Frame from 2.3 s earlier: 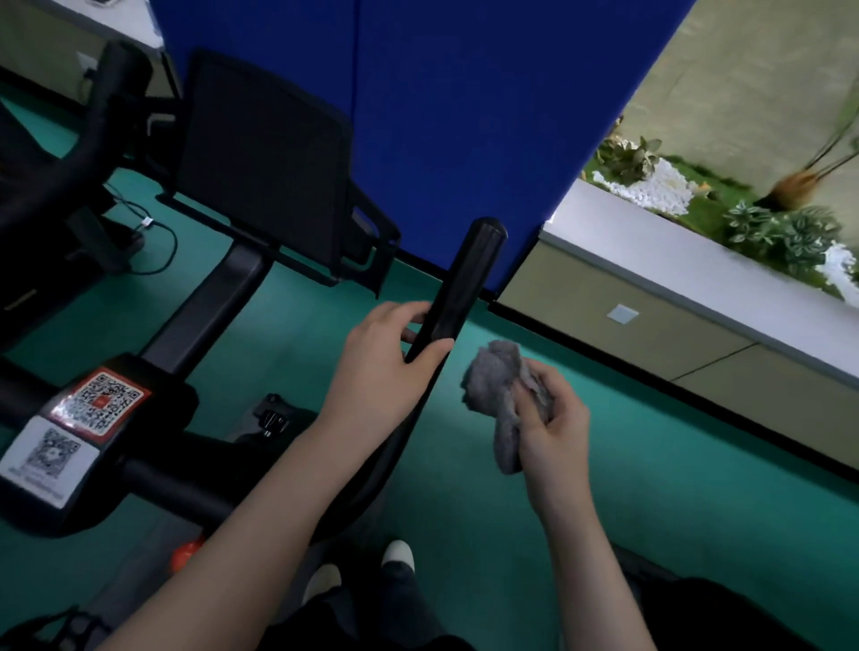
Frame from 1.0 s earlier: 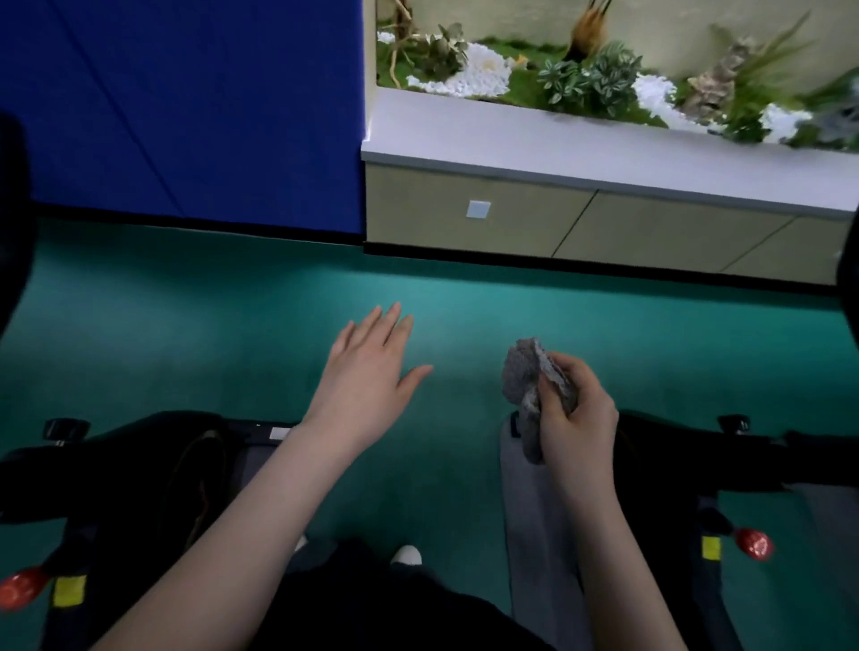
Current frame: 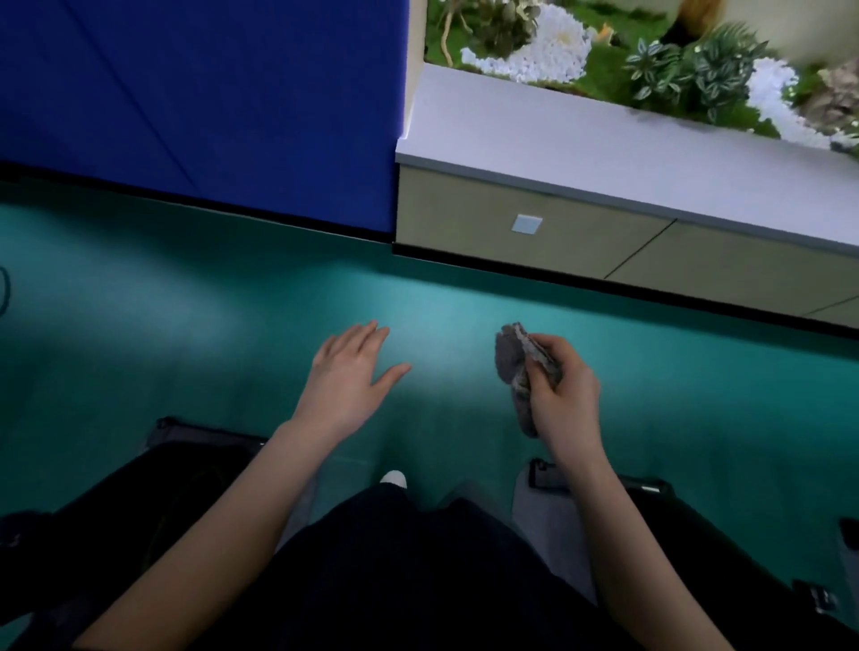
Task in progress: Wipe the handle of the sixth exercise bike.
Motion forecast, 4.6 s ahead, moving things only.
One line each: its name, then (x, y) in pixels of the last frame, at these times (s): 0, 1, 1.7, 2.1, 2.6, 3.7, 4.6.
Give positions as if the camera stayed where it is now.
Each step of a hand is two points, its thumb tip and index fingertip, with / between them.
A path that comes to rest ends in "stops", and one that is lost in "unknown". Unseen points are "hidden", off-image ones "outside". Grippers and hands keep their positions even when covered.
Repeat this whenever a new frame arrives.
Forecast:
gray cleaning cloth: (521, 365) (442, 140) (187, 50) (73, 1) outside outside outside
left hand: (406, 362)/(384, 320) (359, 182)/(324, 174) (132, 114)/(92, 123) (36, 65)/outside outside outside outside
right hand: (534, 368)/(521, 343) (447, 132)/(433, 122) (190, 43)/(168, 34) outside outside outside outside

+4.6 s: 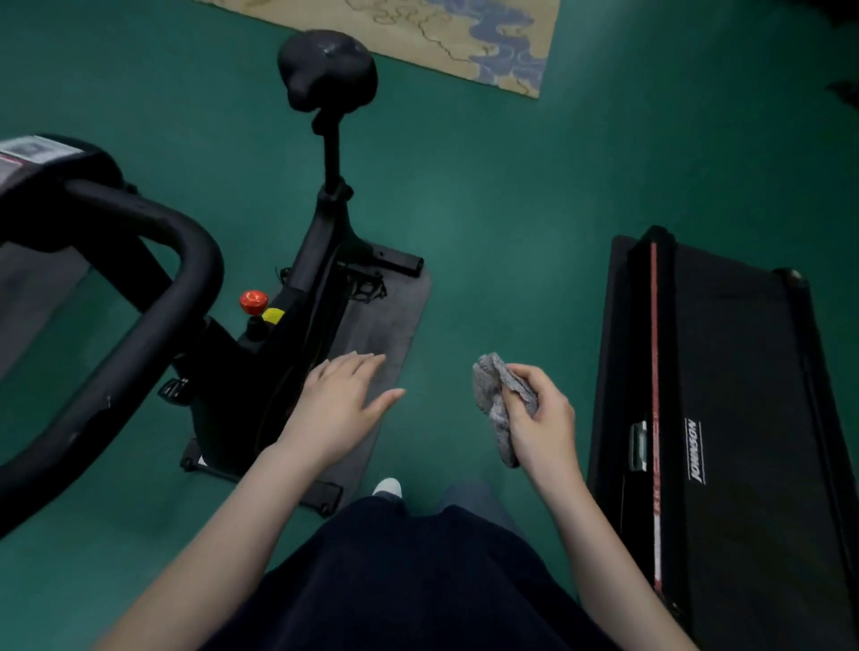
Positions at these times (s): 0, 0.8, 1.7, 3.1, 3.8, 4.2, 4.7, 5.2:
gray cleaning cloth: (497, 395) (453, 209) (79, 139) outside outside outside outside outside
left hand: (402, 388)/(384, 349) (383, 304)/(337, 307) (218, 424)/(181, 468) outside outside outside (4, 507)/outside (37, 473)/outside
right hand: (507, 392)/(496, 374) (452, 202)/(440, 197) (81, 129)/(42, 104) outside outside outside outside outside

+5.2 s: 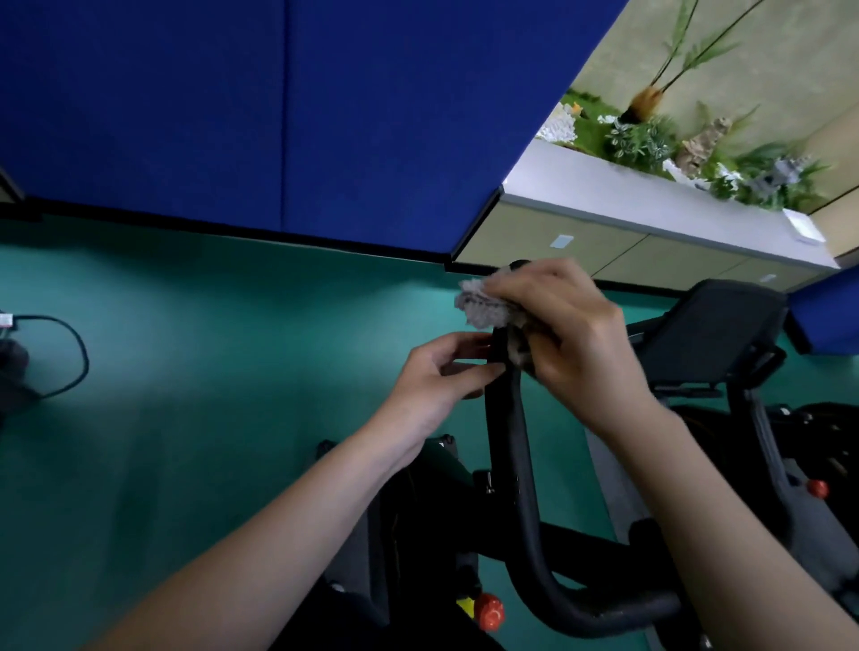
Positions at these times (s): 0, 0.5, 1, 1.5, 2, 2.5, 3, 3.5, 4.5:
gray cleaning cloth: (491, 307) (471, 337) (531, 353) (549, 274) (533, 325) (525, 376) (547, 422) (564, 438) (501, 393)
left hand: (501, 368)/(504, 343) (486, 391)/(490, 363) (497, 380)/(495, 334) (500, 350)/(508, 306) (505, 331)/(502, 298) (510, 327)/(505, 276) (508, 339)/(505, 296) (504, 366)/(507, 332) (489, 345)/(492, 338)
right hand: (535, 313)/(496, 283) (506, 343)/(472, 314) (552, 372)/(544, 326) (565, 291)/(561, 255) (532, 293)/(514, 275) (523, 341)/(503, 323) (548, 416)/(536, 398) (566, 434)/(557, 402) (530, 396)/(481, 375)

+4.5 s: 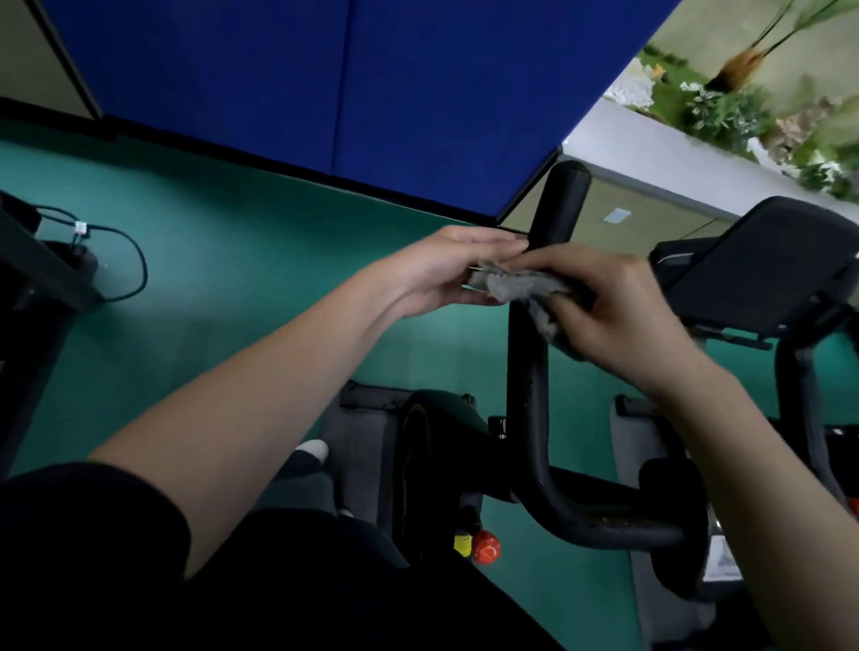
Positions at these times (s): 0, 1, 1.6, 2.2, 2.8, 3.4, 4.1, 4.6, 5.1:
gray cleaning cloth: (529, 290) (569, 437) (558, 325) (566, 416) (589, 482) (557, 476) (556, 523) (458, 513) (465, 457)
left hand: (524, 250)/(528, 250) (519, 303)/(525, 238) (540, 355)/(547, 312) (546, 384)/(554, 352) (552, 387)/(557, 364) (561, 384)/(548, 381) (558, 378)/(546, 381) stops
right hand: (558, 298)/(511, 269) (598, 442)/(560, 409) (559, 315)/(551, 292) (551, 390)/(541, 401) (621, 512)/(593, 457) (592, 534)/(580, 466) (566, 580)/(592, 529) (458, 520)/(492, 510) (483, 447)/(507, 441)

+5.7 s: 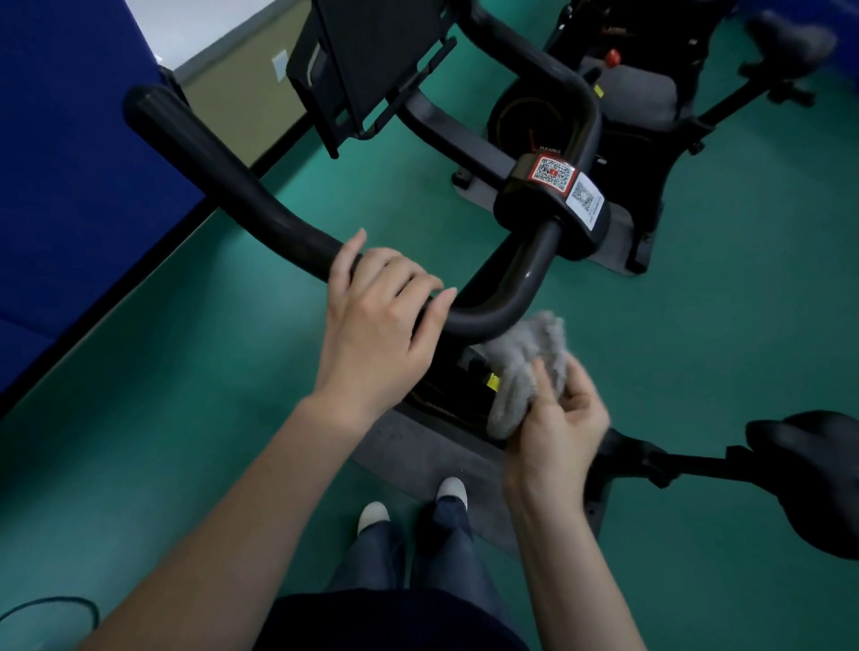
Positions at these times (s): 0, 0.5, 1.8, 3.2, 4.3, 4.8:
gray cleaning cloth: (521, 365) (544, 275) (565, 307) (560, 209) (462, 288) (515, 275)
left hand: (445, 280)/(431, 287) (438, 277)/(426, 296) (424, 273)/(419, 300) (427, 273)/(422, 300) (414, 271)/(398, 267) (414, 277)/(398, 271)
right hand: (535, 361)/(535, 342) (579, 309)/(562, 261) (574, 315)/(577, 281) (585, 215)/(555, 187) (493, 279)/(448, 283) (522, 270)/(498, 244)

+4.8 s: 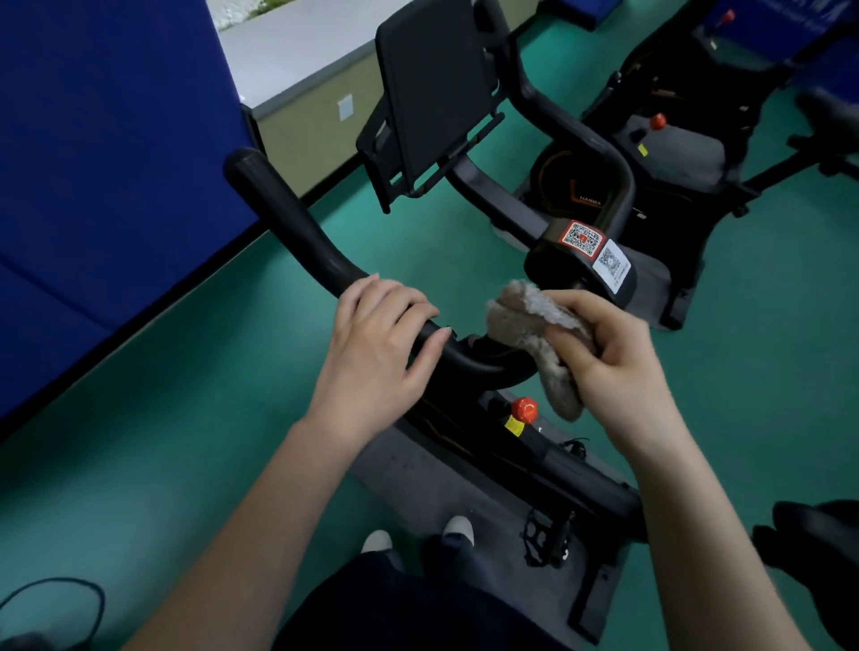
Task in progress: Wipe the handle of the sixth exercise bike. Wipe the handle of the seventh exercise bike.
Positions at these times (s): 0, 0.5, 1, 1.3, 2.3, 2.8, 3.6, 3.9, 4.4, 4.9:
gray cleaning cloth: (536, 332) (586, 420) (739, 596) outside outside outside outside outside outside outside
left hand: (443, 323)/(430, 315) (506, 377)/(502, 351) (625, 551)/(618, 499) outside/(749, 622) outside outside outside outside outside outside
right hand: (543, 327)/(523, 303) (600, 412)/(591, 384) (747, 595)/(745, 564) outside outside outside outside outside outside outside

